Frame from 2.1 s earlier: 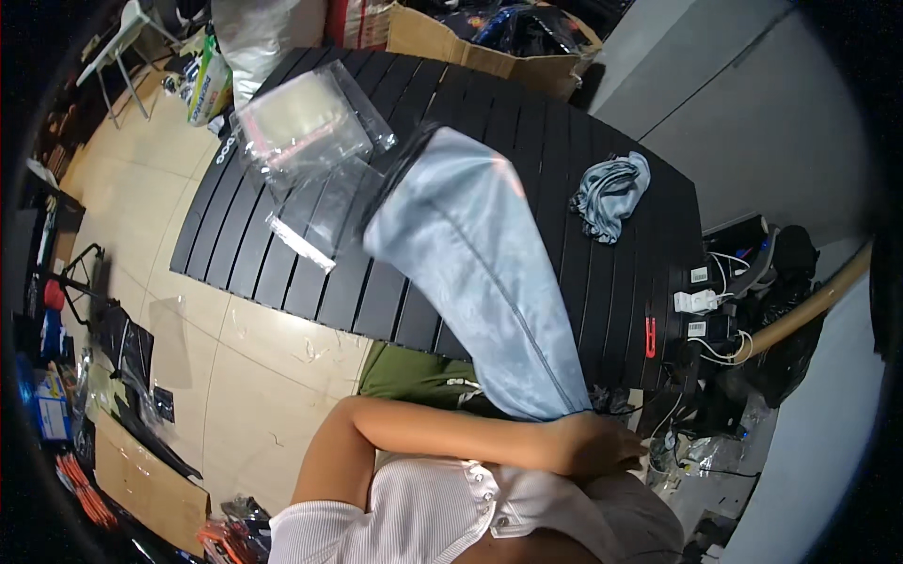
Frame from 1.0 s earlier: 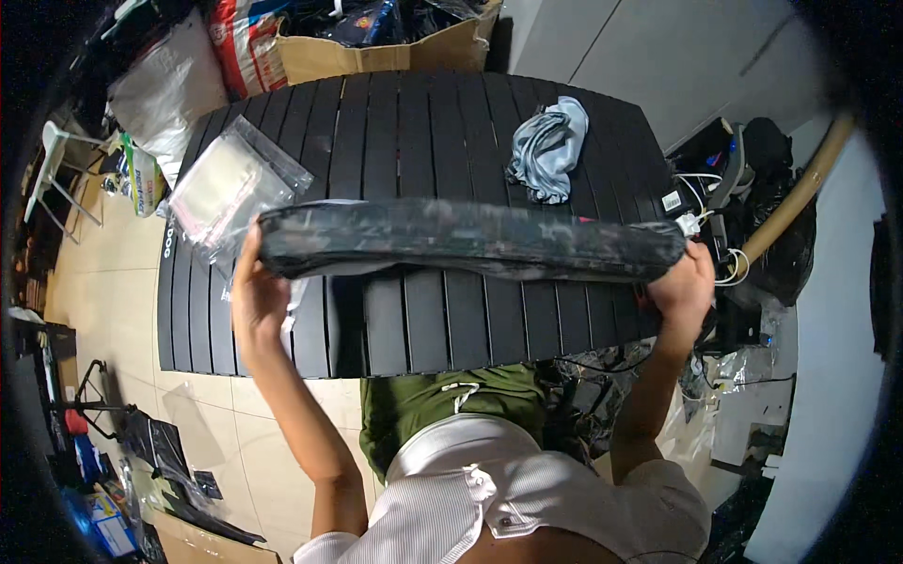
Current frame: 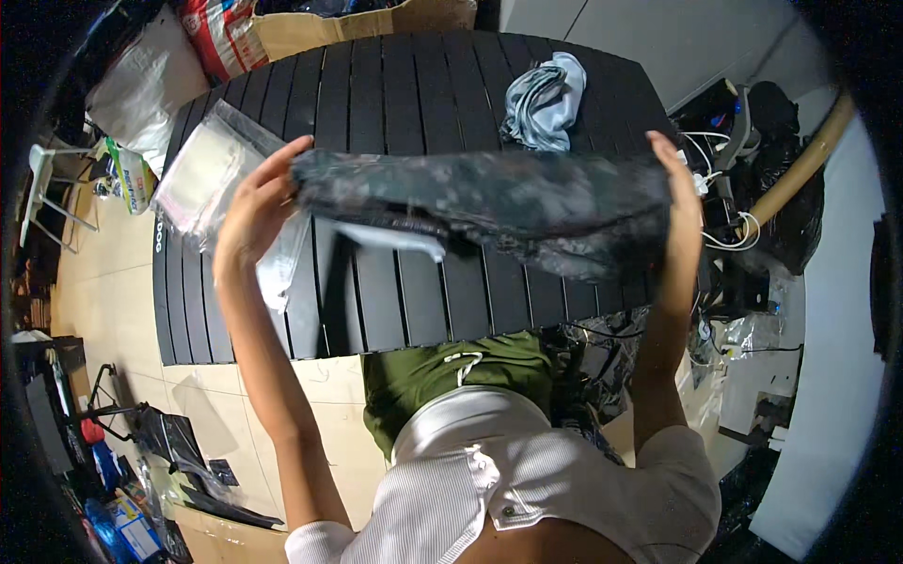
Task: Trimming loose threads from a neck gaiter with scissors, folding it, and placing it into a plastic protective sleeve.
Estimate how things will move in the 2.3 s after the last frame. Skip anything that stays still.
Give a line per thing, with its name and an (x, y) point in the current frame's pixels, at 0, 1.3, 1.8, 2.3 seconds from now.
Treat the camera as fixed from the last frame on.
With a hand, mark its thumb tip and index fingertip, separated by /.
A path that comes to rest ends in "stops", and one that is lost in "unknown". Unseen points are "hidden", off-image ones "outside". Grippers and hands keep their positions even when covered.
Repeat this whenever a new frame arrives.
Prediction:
camouflage neck gaiter: (480, 200) (479, 210) (477, 259) (474, 267)
left hand: (286, 182)/(300, 145) (356, 241)/(315, 214) (280, 321)/(270, 281) (335, 209)/(318, 215)
right hand: (663, 146)/(653, 133) (625, 238)/(633, 220) (633, 274)/(637, 251) (602, 211)/(616, 212)

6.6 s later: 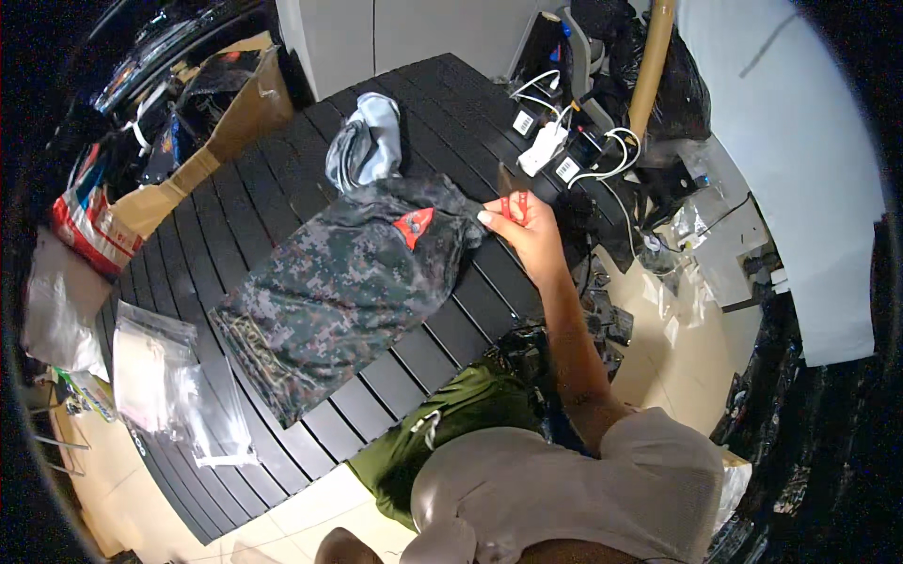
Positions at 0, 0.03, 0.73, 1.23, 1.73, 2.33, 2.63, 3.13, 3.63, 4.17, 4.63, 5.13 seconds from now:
camouflage neck gaiter: (350, 289) (347, 291) (361, 273) (201, 309) (385, 367) (347, 383) (334, 396) (336, 398) (340, 398) (341, 396) (337, 398) (325, 398)
red thread snips: (509, 200) (509, 194) (608, 188) (536, 180) (467, 192) (371, 396) (375, 424) (364, 428) (361, 428) (372, 426) (372, 420) (360, 408)
right hand: (481, 220)/(501, 220) (477, 220)/(492, 217) (552, 200)/(526, 181) (504, 213)/(515, 196) (471, 167)/(467, 199) (354, 390)/(372, 392) (373, 447)/(368, 421) (365, 451)/(365, 428) (357, 445)/(364, 428) (370, 449)/(372, 426) (369, 445)/(373, 420) (374, 426)/(344, 391)

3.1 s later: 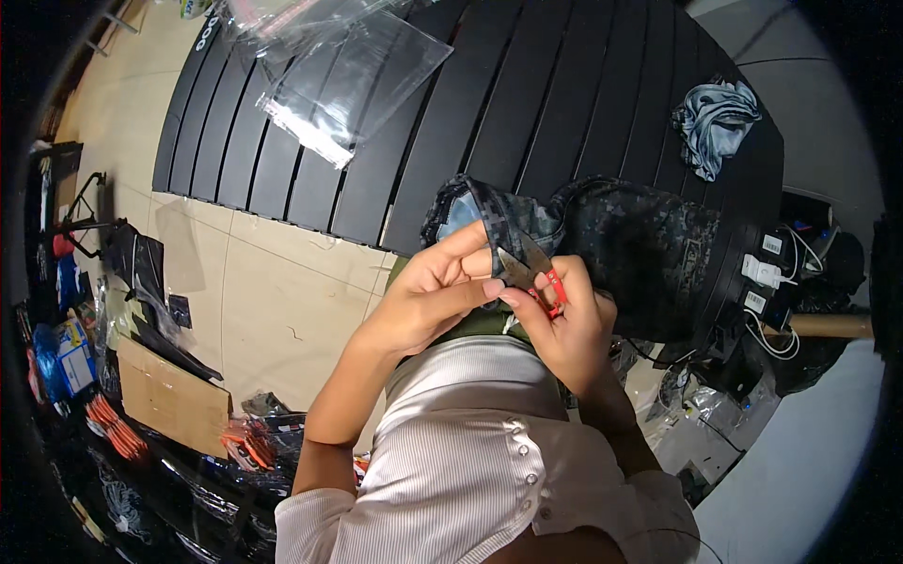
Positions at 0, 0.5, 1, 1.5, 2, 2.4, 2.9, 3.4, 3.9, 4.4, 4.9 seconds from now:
camouflage neck gaiter: (593, 243) (591, 245) (591, 244) (592, 243) (587, 229) (584, 230) (582, 239) (583, 257) (594, 267) (630, 244) (609, 252)
red thread snips: (539, 278) (540, 276) (552, 288) (559, 283) (588, 272) (580, 269) (585, 275) (602, 294) (562, 277) (528, 264) (732, 222)
left hand: (498, 287)/(525, 221) (496, 290)/(520, 223) (495, 262)/(508, 225) (488, 263)/(488, 214) (498, 261)/(509, 230) (510, 270)/(513, 199) (512, 274)/(522, 209) (510, 279)/(519, 211) (488, 262)/(510, 239) (473, 232)/(499, 245) (475, 221)/(479, 193)
right hand: (505, 292)/(541, 280) (510, 282)/(542, 279) (516, 300)/(553, 288) (522, 296)/(558, 283) (570, 297)/(600, 244) (573, 292)/(603, 257) (580, 290)/(611, 259) (594, 306)/(633, 281) (647, 243)/(685, 217) (516, 272)/(533, 238) (714, 208)/(721, 229)

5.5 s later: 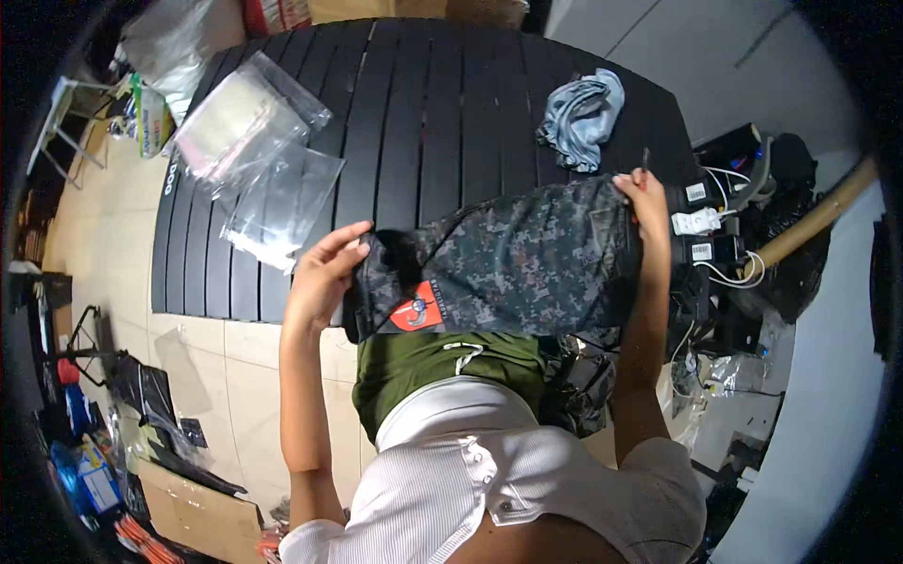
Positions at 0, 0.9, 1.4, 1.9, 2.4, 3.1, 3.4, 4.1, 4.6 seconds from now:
camouflage neck gaiter: (497, 264) (433, 220) (434, 235) (447, 232) (440, 233) (433, 232) (424, 242) (411, 240) (409, 240)
red thread snips: (643, 169) (654, 257) (637, 255) (638, 260) (627, 266) (601, 259) (581, 265) (584, 214) (545, 282)
left hand: (356, 243)/(357, 223) (288, 311)/(269, 261) (300, 316)/(288, 267) (299, 304)/(302, 270) (384, 292)/(369, 260) (439, 280)/(442, 256) (518, 272)/(520, 247) (499, 274)/(504, 285) (492, 262)/(493, 294)
right hand: (617, 179)/(635, 184) (635, 237)/(654, 242) (618, 237)/(638, 243) (619, 244)/(637, 246) (610, 253)/(630, 252) (571, 284)/(601, 269) (548, 293)/(579, 274) (555, 219)/(567, 229) (528, 302)/(558, 279)

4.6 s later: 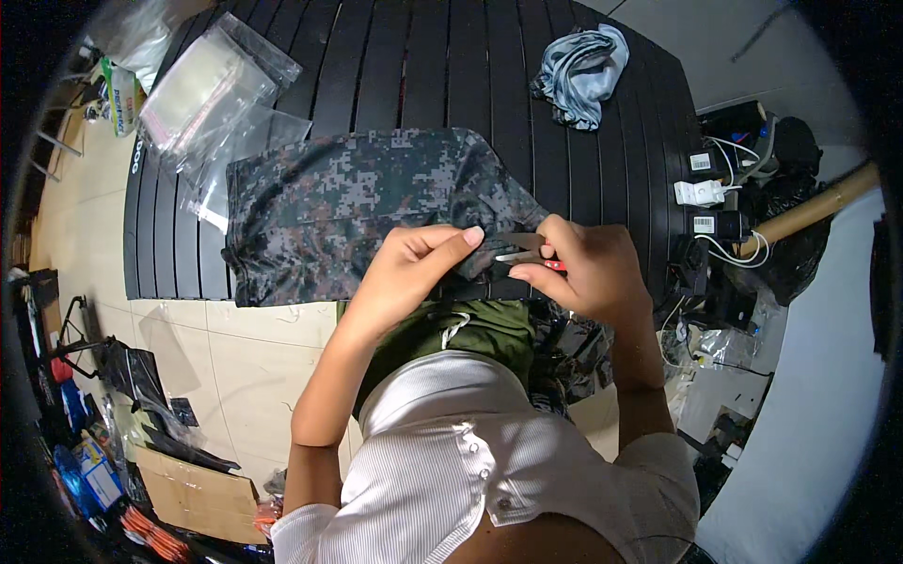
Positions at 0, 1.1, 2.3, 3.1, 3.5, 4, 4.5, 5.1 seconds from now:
red thread snips: (536, 252) (571, 269) (536, 271) (550, 277) (539, 275) (557, 277) (537, 276) (550, 275)
left hand: (475, 230)/(476, 266) (473, 234)/(444, 274) (490, 261)/(479, 267) (493, 263)/(471, 275) (493, 261)/(467, 276) (492, 260)/(463, 279) (493, 264)/(476, 278) (496, 264)/(485, 272)
right hand: (517, 275)/(551, 249) (539, 294)/(579, 265) (517, 290)/(559, 265) (529, 300)/(568, 271) (520, 295)/(565, 270) (532, 301)/(571, 270) (522, 294)/(564, 269) (525, 296)/(565, 267)

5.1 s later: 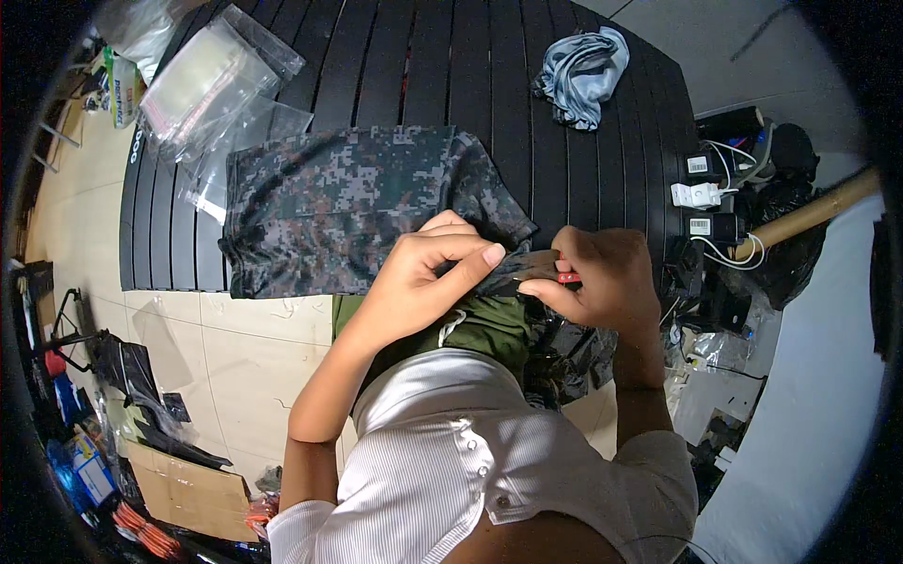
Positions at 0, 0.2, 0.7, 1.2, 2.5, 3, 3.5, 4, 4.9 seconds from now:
camouflage neck gaiter: (378, 204) (379, 204) (379, 206) (379, 205) (375, 214) (372, 216) (414, 243) (424, 222) (426, 189)
red thread snips: (550, 268) (542, 268) (539, 271) (548, 275) (618, 201) (621, 218) stops
left hand: (497, 256)/(485, 264) (501, 257)/(483, 271) (493, 253)/(491, 272) (489, 244)/(499, 248) (170, 325)/(182, 308) (250, 269)/(238, 266) (184, 255)/(190, 262) (266, 168)/(268, 176) (149, 190)/(164, 189)
right hand: (525, 290)/(565, 261) (517, 288)/(562, 262) (522, 291)/(564, 265) (525, 302)/(566, 269) (600, 195)/(616, 203) (519, 278)/(525, 250) (630, 218)/(617, 219) (582, 183)/(570, 180) (676, 160)/(656, 151)

